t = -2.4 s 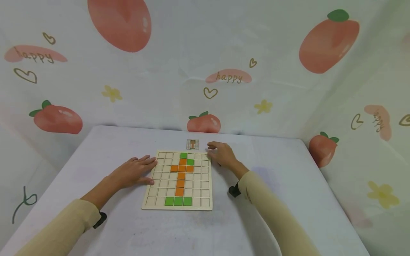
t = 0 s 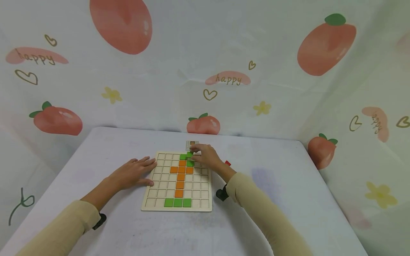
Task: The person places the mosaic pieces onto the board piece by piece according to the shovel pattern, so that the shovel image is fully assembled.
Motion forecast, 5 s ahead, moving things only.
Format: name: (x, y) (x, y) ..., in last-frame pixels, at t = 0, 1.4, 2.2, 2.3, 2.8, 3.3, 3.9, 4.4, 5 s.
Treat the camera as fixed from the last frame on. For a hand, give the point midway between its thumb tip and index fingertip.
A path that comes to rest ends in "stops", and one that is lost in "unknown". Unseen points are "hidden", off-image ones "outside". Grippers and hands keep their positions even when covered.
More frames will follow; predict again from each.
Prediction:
green square tile: (190, 155) (175, 163) stops
red quarter-circle tile: (220, 164) (220, 164) (220, 164) (220, 164) (220, 164) (219, 164) (218, 163) (208, 157) (194, 157)
right hand: (188, 154) (172, 161) (182, 160) (189, 159) (214, 161) (216, 162) (215, 161) (204, 156) (190, 155)

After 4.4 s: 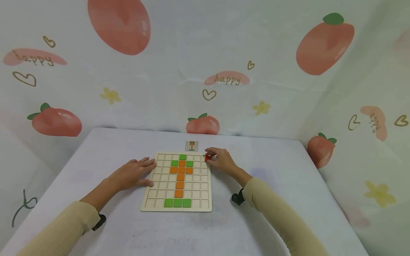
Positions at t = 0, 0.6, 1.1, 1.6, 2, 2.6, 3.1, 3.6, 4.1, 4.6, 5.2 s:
red quarter-circle tile: (208, 157) (194, 157) (191, 157) (190, 157) (190, 158) (190, 158) (190, 158) (190, 158) (190, 158) hidden hidden
red quarter-circle tile: (227, 164) (227, 164) (227, 164) (227, 164) (227, 164) (227, 164) (226, 164) (223, 162) (211, 157) (189, 156) (176, 156)
right hand: (204, 156) (189, 155) (186, 155) (185, 156) (189, 155) (223, 159) (225, 162) (221, 161) (209, 156) (187, 153) (175, 154)

